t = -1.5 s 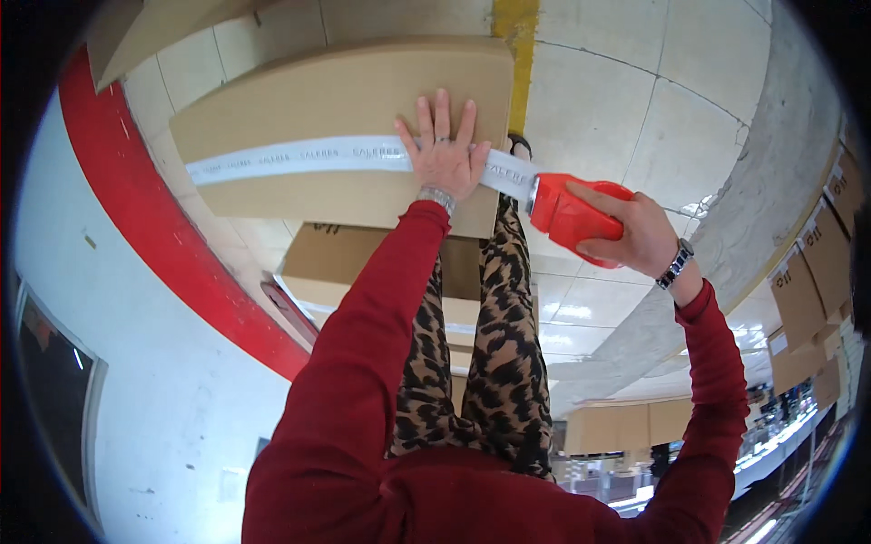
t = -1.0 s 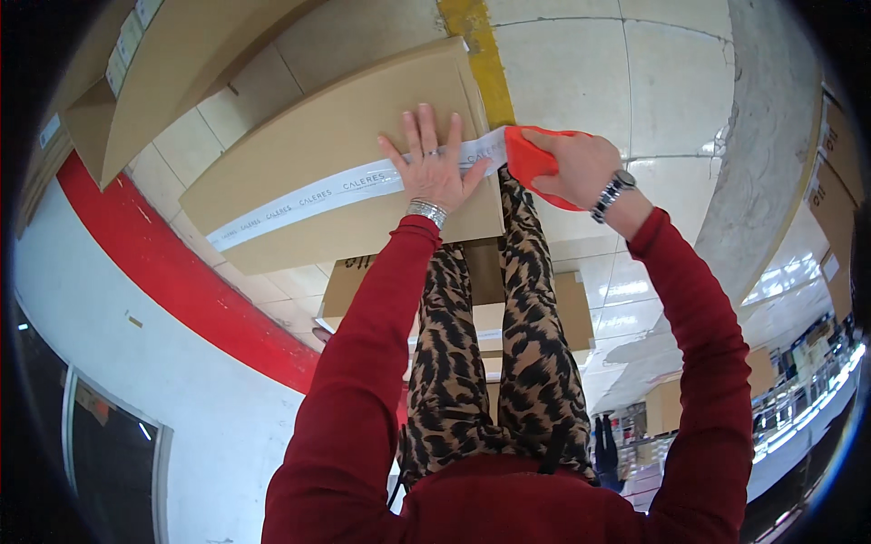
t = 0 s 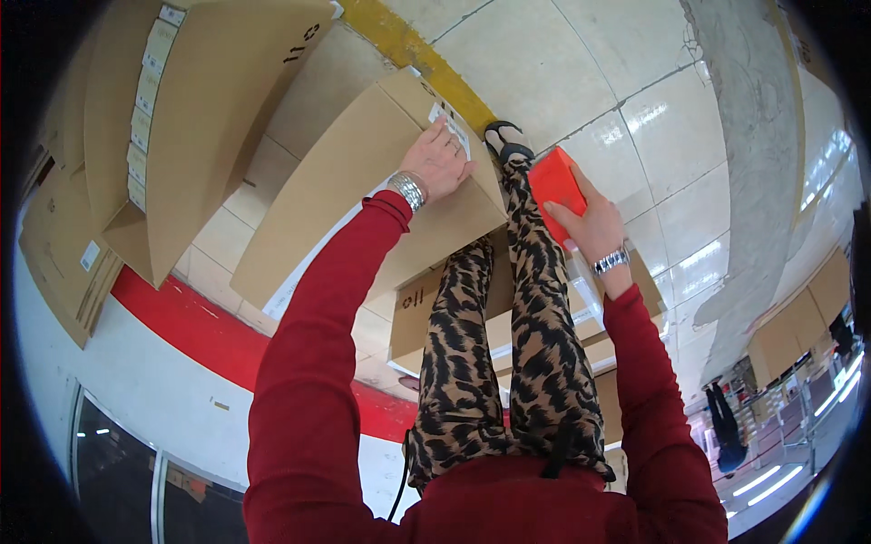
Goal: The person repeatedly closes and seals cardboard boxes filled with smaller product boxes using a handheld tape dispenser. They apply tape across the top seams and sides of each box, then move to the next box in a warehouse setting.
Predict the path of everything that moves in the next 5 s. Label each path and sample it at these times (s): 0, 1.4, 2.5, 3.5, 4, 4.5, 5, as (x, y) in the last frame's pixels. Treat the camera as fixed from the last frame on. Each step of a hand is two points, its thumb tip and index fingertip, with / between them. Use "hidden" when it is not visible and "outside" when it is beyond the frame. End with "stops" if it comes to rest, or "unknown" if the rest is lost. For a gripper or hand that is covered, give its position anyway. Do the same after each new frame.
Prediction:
red handheld tape dispenser: (558, 194) (527, 281) (477, 169) (532, 196) (502, 201) (524, 182) (515, 143)
left hand: (469, 159)/(452, 149) (495, 223)/(498, 230) (411, 88)/(400, 51) (510, 196)/(507, 168) (432, 97)/(390, 50) (440, 108)/(428, 92) unknown
right hand: (549, 207)/(576, 167) (534, 331)/(549, 265) (478, 191)/(496, 145) (512, 214)/(531, 183) (470, 214)/(498, 164) (482, 219)/(491, 161) (483, 149)/(466, 127)

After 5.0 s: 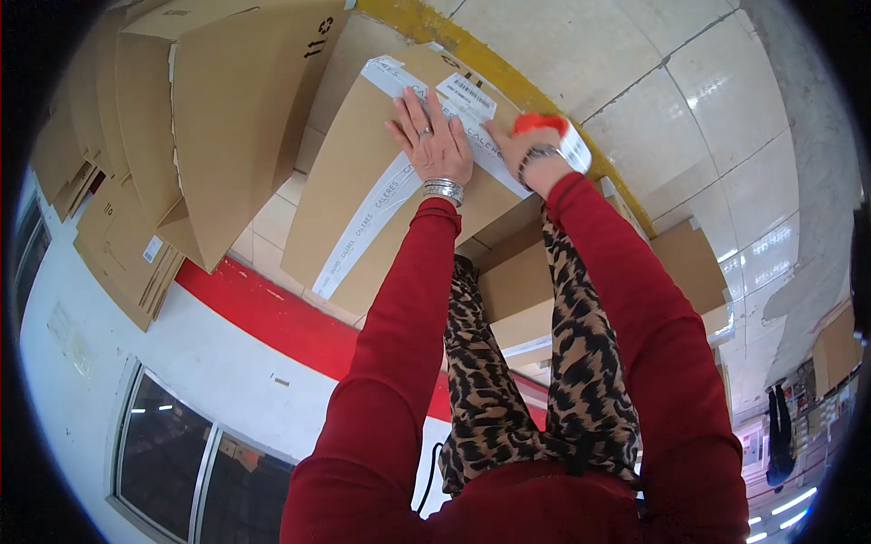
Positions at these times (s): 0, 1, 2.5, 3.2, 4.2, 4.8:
red handheld tape dispenser: (547, 133) (438, 390) (368, 309) (434, 314) (362, 271) (287, 154)
right hand: (513, 143)/(494, 120) (457, 420)/(444, 366) (370, 327)/(377, 292) (434, 328)/(442, 297) (357, 282)/(375, 269) (310, 166)/(265, 134)

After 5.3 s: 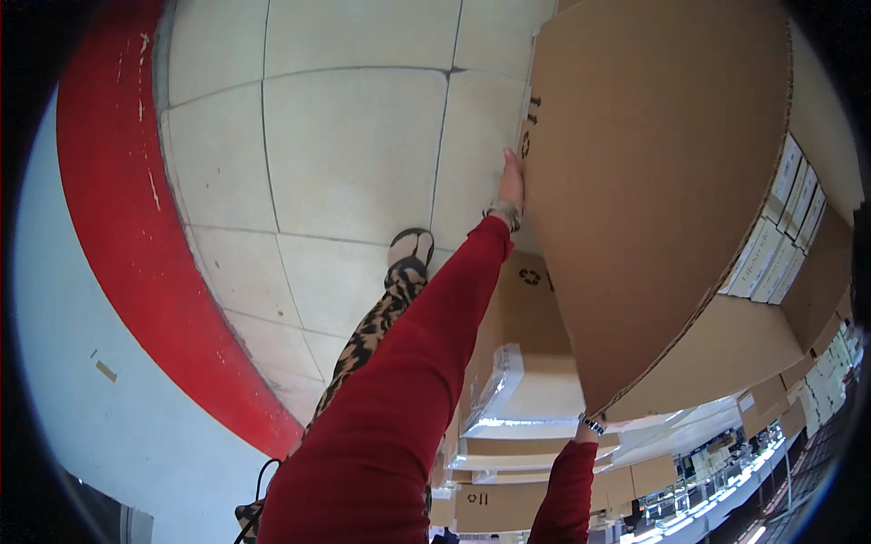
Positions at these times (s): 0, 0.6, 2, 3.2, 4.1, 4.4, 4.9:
red handheld tape dispenser: (639, 362) (615, 371) (794, 296) (800, 289) (769, 328) (753, 320) (809, 320)
large cardboard carton of shoe boxes: (680, 224) (680, 224) (685, 207) (707, 190) (657, 274) (642, 272) (666, 271)
left hand: (498, 149)/(527, 165) (461, 224)/(465, 212) (507, 89)/(459, 51) (528, 188)/(506, 160) (488, 370)/(461, 329) (498, 386)/(465, 352) (574, 305)/(539, 284)
right hand: (617, 385)/(654, 413) (590, 370)/(645, 364) (778, 295)/(783, 289) (783, 289)/(788, 277) (748, 328)/(755, 314) (730, 307)/(745, 294) (787, 337)/(794, 326)

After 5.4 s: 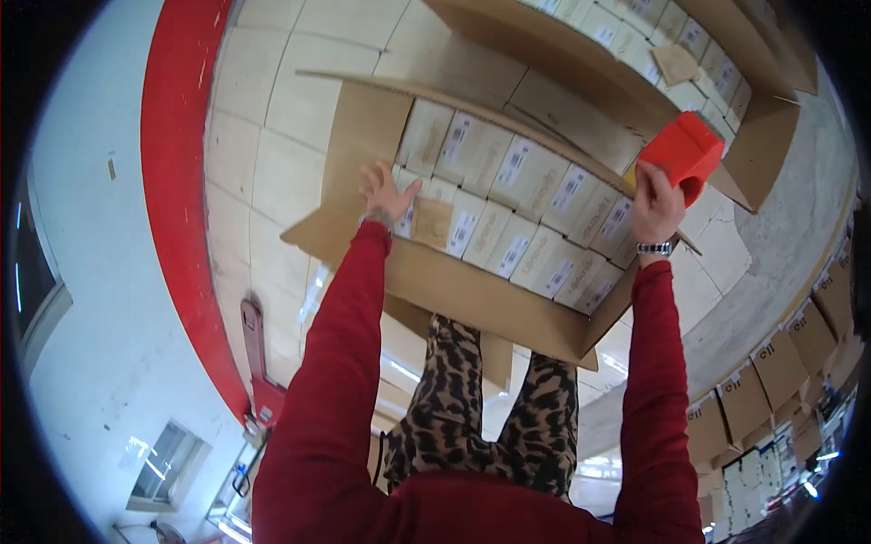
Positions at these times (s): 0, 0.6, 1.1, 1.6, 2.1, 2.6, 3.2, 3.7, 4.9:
red handheld tape dispenser: (679, 158) (663, 159) (669, 162) (636, 186) (534, 154) (537, 160) (474, 200) (514, 209) (451, 208)
large cardboard carton of shoe boxes: (487, 218) (484, 210) (493, 208) (491, 199) (480, 199) (483, 182) (475, 191) stops
left hand: (414, 180)/(377, 163) (599, 281)/(604, 261) (456, 160)/(411, 142) (429, 166)/(394, 154) (393, 223)/(370, 230) (420, 152)/(387, 204) (426, 159)/(423, 132) (309, 137)/(314, 134) (381, 153)/(381, 154)
right hand: (641, 175)/(641, 165) (633, 175)/(635, 167) (636, 182)/(637, 172) (610, 217)/(596, 200) (529, 185)/(505, 166) (531, 194)/(514, 175) (473, 222)/(483, 173) (510, 235)/(522, 183) (446, 224)/(458, 177)

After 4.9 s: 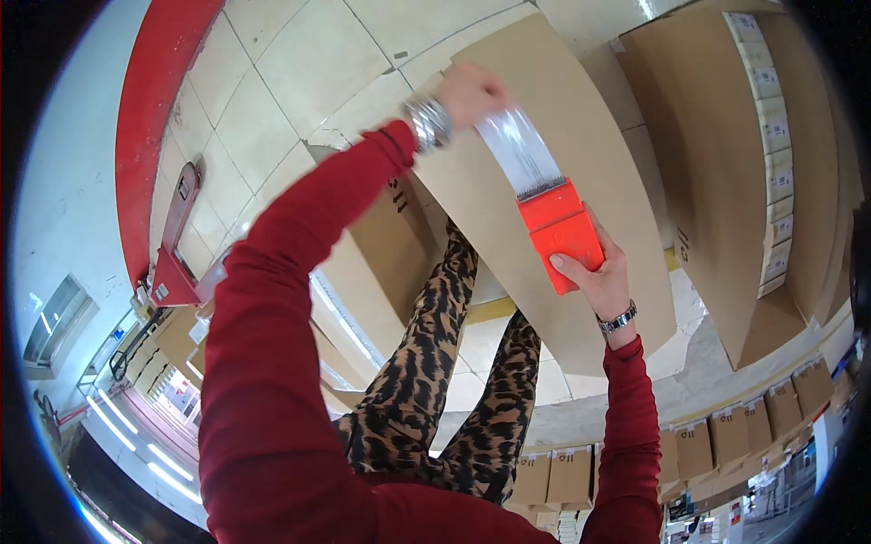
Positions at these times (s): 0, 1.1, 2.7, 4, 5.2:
red handheld tape dispenser: (561, 234) (585, 282) (599, 337) (566, 422) (511, 402)
left hand: (515, 112)/(507, 109) (523, 55)/(490, 40) (580, 335)/(600, 320) (582, 393)/(573, 391) (606, 330)/(624, 323)
right hand: (554, 253)/(581, 204) (579, 291)/(603, 257) (585, 343)/(598, 330) (557, 436)/(569, 417) (510, 404)/(521, 393)

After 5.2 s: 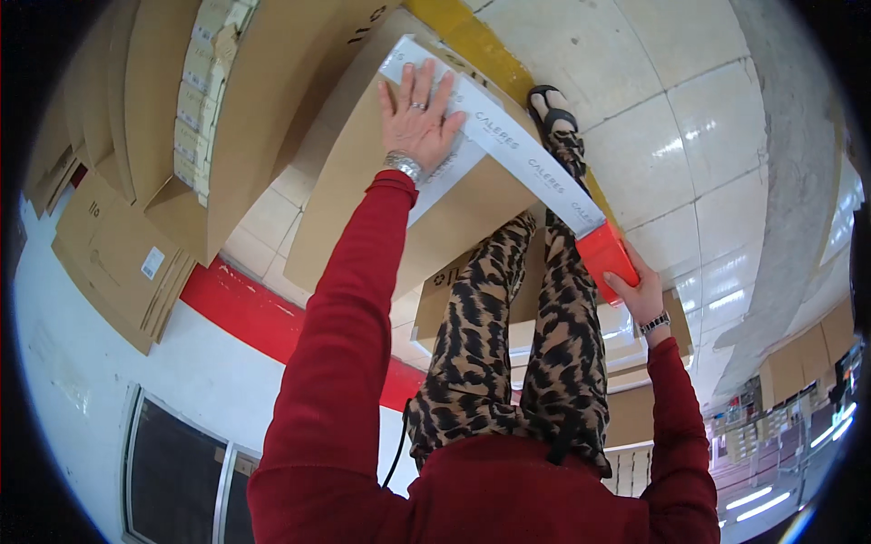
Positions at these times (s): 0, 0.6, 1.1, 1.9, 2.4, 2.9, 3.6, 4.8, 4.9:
red handheld tape dispenser: (607, 258) (580, 184) (580, 185) (549, 214) (443, 365) (377, 364) (379, 326) (415, 334) (421, 342)
left hand: (460, 114)/(449, 76) (540, 178)/(536, 147) (391, 74)/(364, 65) (471, 190)/(485, 179) (387, 295)/(420, 312) (374, 304)/(381, 304) (304, 213)/(304, 210) unknown
right hand: (601, 267)/(615, 228) (562, 197)/(580, 172) (568, 194)/(588, 163) (549, 228)/(564, 172) (457, 388)/(449, 333) (385, 388)/(383, 340) (380, 336)/(389, 309) (418, 343)/(427, 320) (422, 353)/(431, 330)

